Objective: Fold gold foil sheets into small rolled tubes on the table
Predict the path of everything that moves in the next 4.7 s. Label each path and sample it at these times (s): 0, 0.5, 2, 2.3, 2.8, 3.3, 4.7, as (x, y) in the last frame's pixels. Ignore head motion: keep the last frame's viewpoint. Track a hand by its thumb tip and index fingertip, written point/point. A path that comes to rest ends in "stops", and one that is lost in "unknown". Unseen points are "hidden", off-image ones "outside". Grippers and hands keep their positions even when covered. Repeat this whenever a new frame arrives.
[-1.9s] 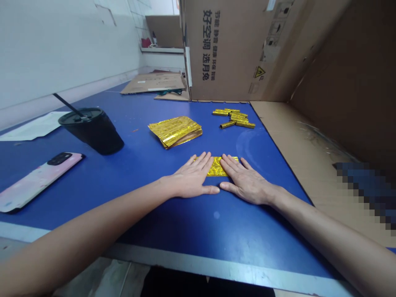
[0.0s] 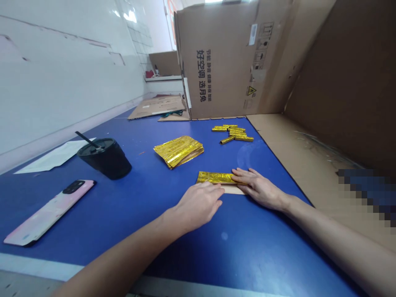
left hand: (222, 201)/(225, 194) (215, 197)/(218, 188) (209, 187)/(212, 188) (208, 185)/(212, 186) (207, 185)/(210, 187) (207, 185)/(210, 185) (207, 186)/(210, 182)
right hand: (240, 186)/(229, 177) (243, 174)/(240, 181) (240, 186)/(239, 191) (240, 185)/(239, 189) (239, 183)/(241, 189) (239, 183)/(240, 187) (243, 178)/(243, 179)

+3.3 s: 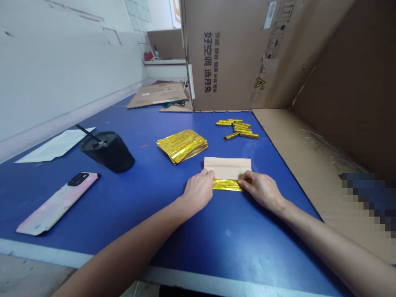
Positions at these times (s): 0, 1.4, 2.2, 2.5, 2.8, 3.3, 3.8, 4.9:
gold foil sheet with tan paper backing: (227, 174) (228, 173) (227, 174) (228, 174) (226, 173) (226, 172) (227, 172) (238, 182)
left hand: (210, 182)/(212, 182) (210, 182)/(212, 179) (208, 182)/(213, 179) (209, 182)/(212, 179) (210, 182)/(212, 179) (223, 187)/(223, 175) (239, 210)/(228, 179) (233, 187)/(228, 170)
right hand: (241, 181)/(242, 184) (246, 176)/(245, 176) (244, 179)/(243, 178) (224, 221)/(219, 191) (226, 218)/(221, 187) (226, 212)/(226, 184) (227, 214)/(226, 182) (226, 250)/(225, 206)

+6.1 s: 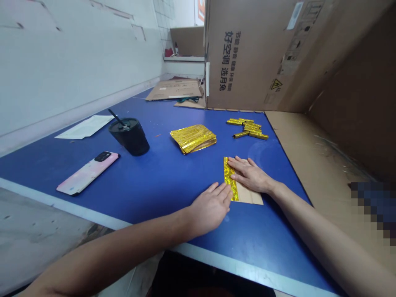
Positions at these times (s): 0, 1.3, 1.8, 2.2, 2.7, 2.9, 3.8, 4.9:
gold foil sheet with tan paper backing: (241, 181) (233, 180) (233, 174) (235, 176) (234, 178) (234, 179) (233, 174) (234, 175)
left hand: (229, 207)/(232, 194) (223, 191)/(218, 189) (249, 195)/(235, 175) (240, 200)/(230, 176) (240, 203)/(231, 178) (232, 199)/(228, 179) (225, 177)/(224, 178) (231, 186)/(230, 182)
right hand: (232, 176)/(226, 162) (235, 172)/(235, 160) (236, 171)/(236, 161) (241, 170)/(242, 162) (238, 173)/(236, 166) (247, 194)/(241, 172) (247, 177)/(250, 183) (246, 176)/(245, 168)

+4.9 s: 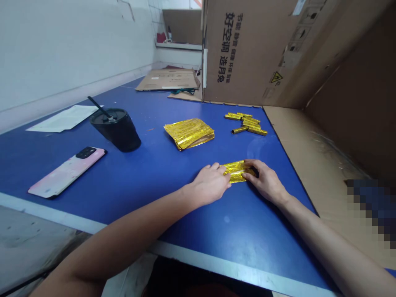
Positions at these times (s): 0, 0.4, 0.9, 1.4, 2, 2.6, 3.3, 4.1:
gold foil sheet with tan paper backing: (233, 172) (234, 178) (237, 182) stops
left hand: (230, 184)/(228, 180) (241, 206)/(232, 189) (244, 217)/(243, 189) (243, 220)/(239, 193) (243, 222)/(241, 193) (243, 223)/(243, 191) (244, 223)/(241, 191) (237, 209)/(245, 189)
right hand: (245, 173)/(244, 166) (247, 171)/(245, 164) (246, 170)/(245, 164) (250, 168)/(249, 168) (251, 167)/(252, 169) (250, 166)/(251, 170) (250, 173)/(249, 163) (249, 173)/(248, 163)

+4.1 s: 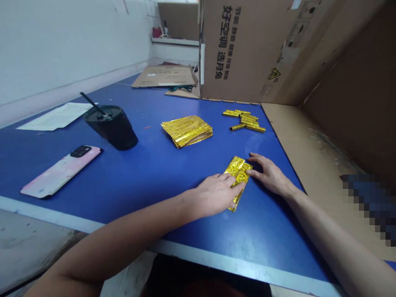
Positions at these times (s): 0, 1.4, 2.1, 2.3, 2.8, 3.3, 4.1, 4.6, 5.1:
gold foil sheet with tan paper backing: (236, 181) (228, 179) (225, 179) (226, 179) (230, 184) (230, 186) (227, 182) (229, 181) (224, 175)
right hand: (247, 170)/(246, 160) (240, 184)/(234, 170) (239, 184)/(234, 169) (239, 184)/(234, 168) (241, 183)/(234, 165) (220, 190)/(216, 169) (236, 157)/(241, 147) (225, 217)/(216, 180) (237, 189)/(236, 164)

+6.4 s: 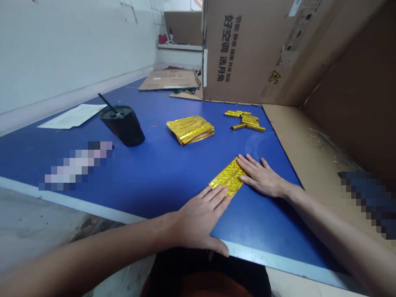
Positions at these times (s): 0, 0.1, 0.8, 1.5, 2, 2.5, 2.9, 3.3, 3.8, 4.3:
gold foil sheet with tan paper backing: (228, 179) (229, 180) (231, 177) (226, 171) (225, 169) (227, 178) (227, 181) (231, 178) (229, 182) (239, 183)
left hand: (231, 256)/(232, 198) (233, 259)/(234, 199) (235, 257)/(236, 201) (216, 202)/(215, 182) (259, 200)/(248, 165) (223, 234)/(226, 189) (230, 245)/(230, 195) (230, 248)/(232, 196) (236, 251)/(232, 197) (259, 248)/(243, 209)
right hand: (241, 178)/(236, 160) (241, 177)/(236, 160) (223, 213)/(216, 180) (240, 183)/(240, 161) (239, 183)/(238, 161) (241, 180)/(236, 161) (240, 174)/(234, 158) (208, 202)/(204, 174) (235, 166)/(232, 152) (235, 165)/(237, 146)

